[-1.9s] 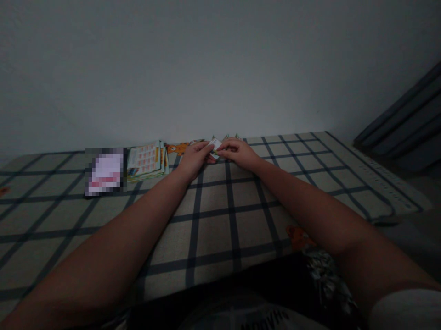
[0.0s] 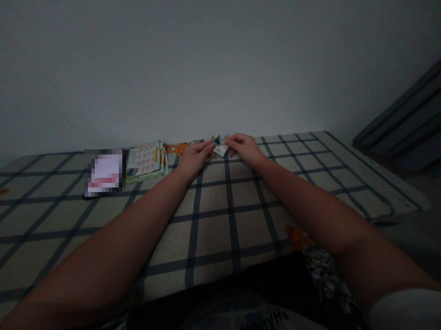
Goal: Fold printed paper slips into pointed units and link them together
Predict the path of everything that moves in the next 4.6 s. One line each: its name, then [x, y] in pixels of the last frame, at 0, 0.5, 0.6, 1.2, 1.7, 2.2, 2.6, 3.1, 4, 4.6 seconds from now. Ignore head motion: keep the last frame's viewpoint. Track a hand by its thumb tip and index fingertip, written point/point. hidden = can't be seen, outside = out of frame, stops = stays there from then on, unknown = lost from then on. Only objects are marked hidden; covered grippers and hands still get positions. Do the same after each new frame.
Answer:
left hand: [218, 145]/[219, 143] [219, 148]/[217, 146] [219, 149]/[217, 147] [221, 151]/[218, 151] [215, 144]/[215, 147] [218, 146]/[216, 148] [219, 146]/[216, 149] [216, 143]/[213, 145] [220, 148]/[216, 152] [216, 143]/[212, 150]
right hand: [222, 141]/[224, 143] [220, 147]/[224, 147] [219, 147]/[222, 143] [222, 146]/[220, 140] [220, 142]/[219, 142] [217, 148]/[219, 150] [221, 148]/[221, 151] [218, 147]/[220, 149] [217, 154]/[225, 159] [216, 152]/[224, 156]

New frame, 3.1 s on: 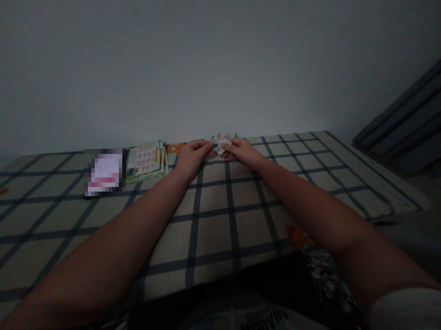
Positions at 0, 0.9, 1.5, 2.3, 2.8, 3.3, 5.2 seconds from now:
left hand: [216, 143]/[213, 145] [220, 148]/[216, 152] [216, 143]/[212, 150] [215, 142]/[212, 152] [218, 149]/[211, 157] [217, 149]/[214, 155] unknown
right hand: [218, 146]/[220, 149] [217, 154]/[225, 159] [216, 152]/[224, 156] [220, 147]/[225, 149] [218, 148]/[222, 150] [218, 149]/[222, 151] [219, 145]/[219, 145]

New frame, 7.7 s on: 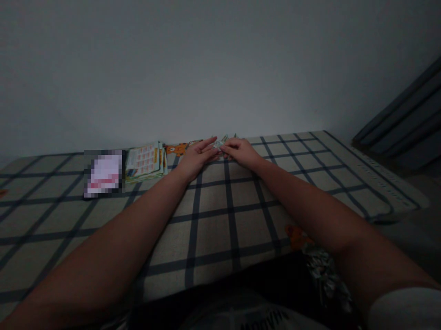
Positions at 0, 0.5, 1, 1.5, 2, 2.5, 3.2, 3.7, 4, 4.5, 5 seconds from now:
left hand: [219, 151]/[217, 138] [220, 152]/[221, 148] [220, 153]/[219, 153] [220, 152]/[219, 153] [219, 149]/[216, 152] [219, 152]/[216, 156] [220, 152]/[215, 158] [223, 153]/[217, 158] [224, 154]/[219, 159] [219, 148]/[215, 153] [218, 146]/[212, 151]

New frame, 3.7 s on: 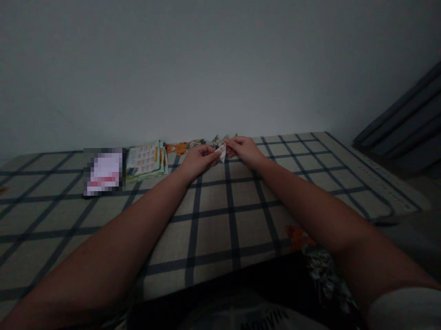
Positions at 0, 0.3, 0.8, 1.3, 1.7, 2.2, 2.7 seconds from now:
folded printed paper slip: [221, 152] [222, 152] [219, 146] [217, 143] [217, 143] [220, 147] [219, 147]
left hand: [224, 153]/[218, 157] [225, 153]/[220, 159] [220, 148]/[215, 153] stops
right hand: [221, 140]/[224, 147] [222, 141]/[224, 147] [219, 148]/[222, 153] [218, 150]/[221, 155] [217, 148]/[223, 156] [218, 144]/[225, 151] [220, 146]/[223, 150]

